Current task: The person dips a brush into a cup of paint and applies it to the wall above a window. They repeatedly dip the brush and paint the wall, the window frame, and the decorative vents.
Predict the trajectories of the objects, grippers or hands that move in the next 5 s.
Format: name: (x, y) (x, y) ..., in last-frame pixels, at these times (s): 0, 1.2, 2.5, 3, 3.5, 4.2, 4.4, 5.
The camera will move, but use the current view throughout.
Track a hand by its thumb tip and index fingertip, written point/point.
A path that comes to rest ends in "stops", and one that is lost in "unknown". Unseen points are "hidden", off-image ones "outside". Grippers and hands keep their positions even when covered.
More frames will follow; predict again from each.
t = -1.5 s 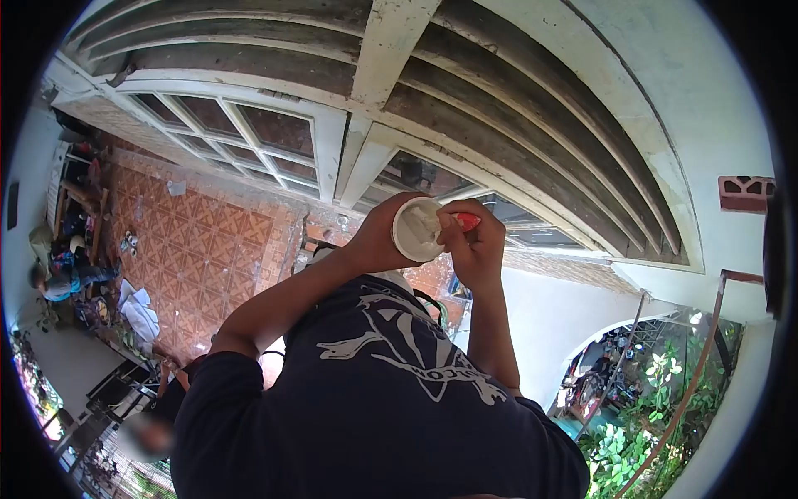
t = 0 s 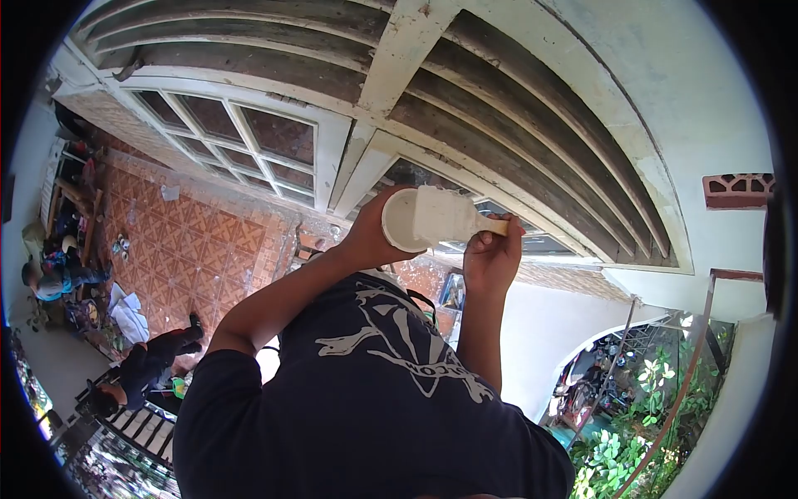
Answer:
white paint cup: (408, 221) (404, 216) (506, 201) (518, 217) (444, 215) (417, 214) (423, 217) (435, 227)
left hand: (423, 251)/(417, 189) (421, 247)/(411, 187) (511, 243)/(518, 177) (520, 259)/(528, 197) (454, 253)/(451, 196) (431, 247)/(420, 192) (435, 250)/(427, 196) (448, 259)/(438, 210)

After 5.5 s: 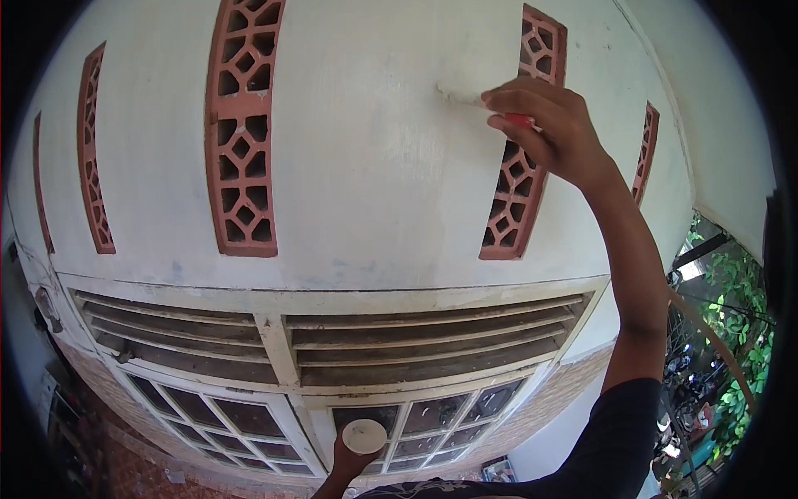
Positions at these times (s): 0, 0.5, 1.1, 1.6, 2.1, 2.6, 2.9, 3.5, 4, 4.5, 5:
white paint cup: (364, 437) (377, 436) (386, 433) (392, 434) (393, 436) (395, 437) stops
paintbrush with red-tipped handle: (479, 104) (493, 42) (476, 136) (486, 210) (508, 79) (461, 277) (463, 304) (500, 168) (453, 305) (463, 278) (480, 205)
left hand: (385, 452)/(361, 426) (399, 448)/(374, 428) (407, 444)/(383, 424) (414, 445)/(389, 425) unknown
right hand: (496, 123)/(496, 107) outside/(515, 5) (485, 180)/(483, 167) (498, 204)/(497, 201) (530, 65)/(532, 57) (474, 314)/(476, 317) (479, 315)/(482, 305) (518, 179)/(522, 166) (464, 339)/(465, 343) (473, 284)/(478, 273) (489, 245)/(496, 238)

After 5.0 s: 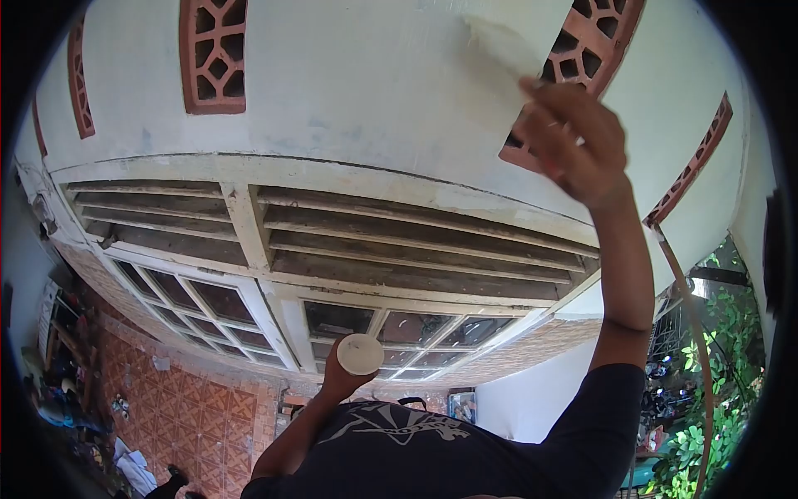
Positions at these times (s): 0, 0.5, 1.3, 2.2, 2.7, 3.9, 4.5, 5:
white paint cup: (360, 354) (361, 354) (345, 353) (293, 350) (299, 353) (305, 347) (330, 347) (341, 345)
paintbrush with red-tipped handle: (514, 62) (489, 140) hidden outside hidden hidden hidden hidden
left hand: (379, 372)/(359, 339) (381, 372)/(358, 338) (363, 373)/(345, 342) (309, 371)/(297, 338) (313, 376)/(301, 341) (322, 369)/(306, 337) (345, 368)/(331, 337) (359, 366)/(345, 337)
right hand: (518, 126)/(531, 113) (503, 152)/(507, 138) unknown

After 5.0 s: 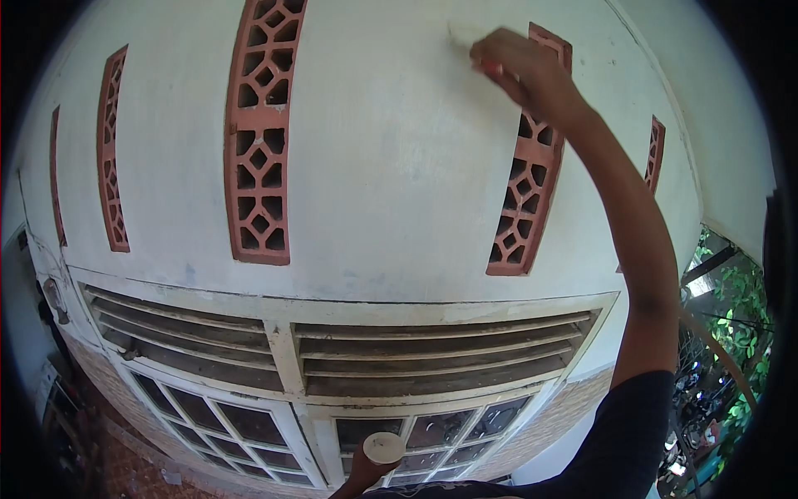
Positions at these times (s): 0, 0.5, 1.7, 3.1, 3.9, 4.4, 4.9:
white paint cup: (383, 448) hidden (402, 449) (407, 445) (415, 450) (413, 453) (412, 456)
paintbrush with red-tipped handle: (469, 42) (484, 36) hidden hidden (509, 223) (526, 145) (492, 318)
right hand: (481, 66)/(484, 54) outside outside outside (525, 207)/(523, 207) (541, 172)/(541, 162) (502, 348)/(507, 341)

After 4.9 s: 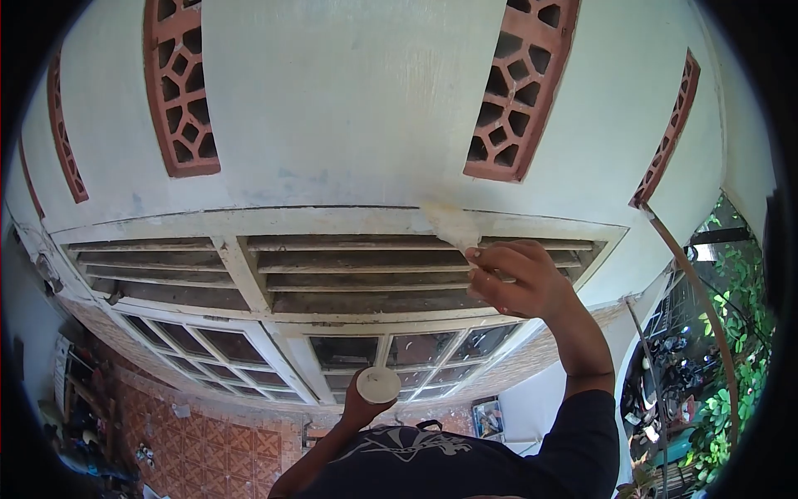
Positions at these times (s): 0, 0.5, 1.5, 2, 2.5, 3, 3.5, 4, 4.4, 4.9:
white paint cup: (378, 385) (374, 385) (379, 383) (379, 384) (376, 387) (348, 381) (326, 382) (317, 387) (314, 392) (328, 381)
paintbrush with red-tipped handle: (460, 235) (488, 117) (467, 178) (436, 232) (474, 301) (470, 273) (446, 165) (439, 152) (433, 140) (485, 94)
left hand: (397, 400)/(377, 371) (395, 399)/(373, 371) (397, 400)/(376, 370) (398, 398)/(376, 368) (395, 400)/(374, 372) (366, 399)/(347, 366) (341, 401)/(325, 367) (332, 408)/(320, 375) (329, 413)/(318, 381) (343, 402)/(331, 372)
right hand: (473, 278)/(478, 270) (504, 135)/(512, 117) (477, 205)/(485, 191) (437, 281)/(436, 282) (513, 310)/(508, 302) (520, 274)/(513, 273) (469, 126)/(474, 138) unknown

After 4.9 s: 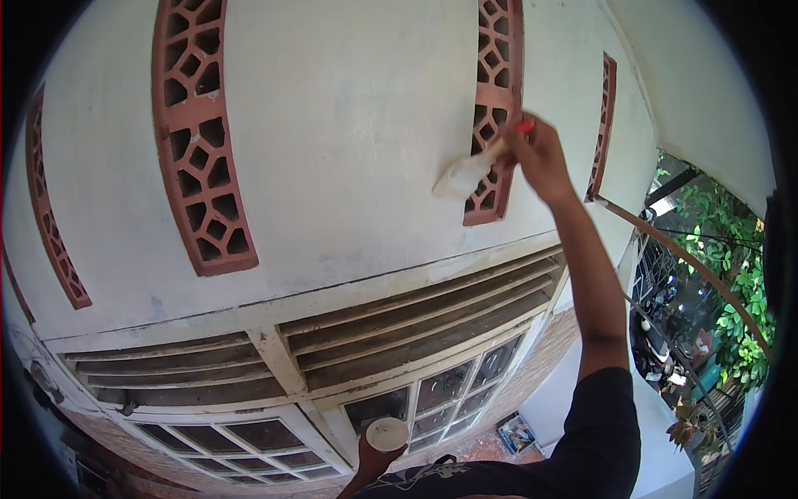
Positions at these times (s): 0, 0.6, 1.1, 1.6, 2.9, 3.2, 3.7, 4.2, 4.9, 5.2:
white paint cup: (387, 434) (380, 427) (394, 429) (393, 430) (439, 394) (442, 394) (437, 398) (442, 402) (441, 399) (433, 400)
paintbrush with red-tipped handle: (480, 165) (487, 91) (489, 20) hidden (475, 355) (473, 357) (467, 369) (461, 383) (452, 396) (448, 393)
left hand: (408, 446)/(386, 425) (402, 436)/(377, 421) (416, 439)/(391, 421) (414, 438)/(387, 422) (461, 403)/(430, 383) (464, 401)/(432, 383) (461, 400)/(428, 383) (464, 406)/(435, 388) (466, 402)/(438, 383) (459, 404)/(433, 385)
right hand: (505, 124)/(502, 134) outside outside outside (515, 323)/(503, 331) (511, 324)/(499, 332) (494, 342)/(481, 348) (466, 374)/(464, 373) (453, 397)/(453, 390) (447, 399)/(443, 392)

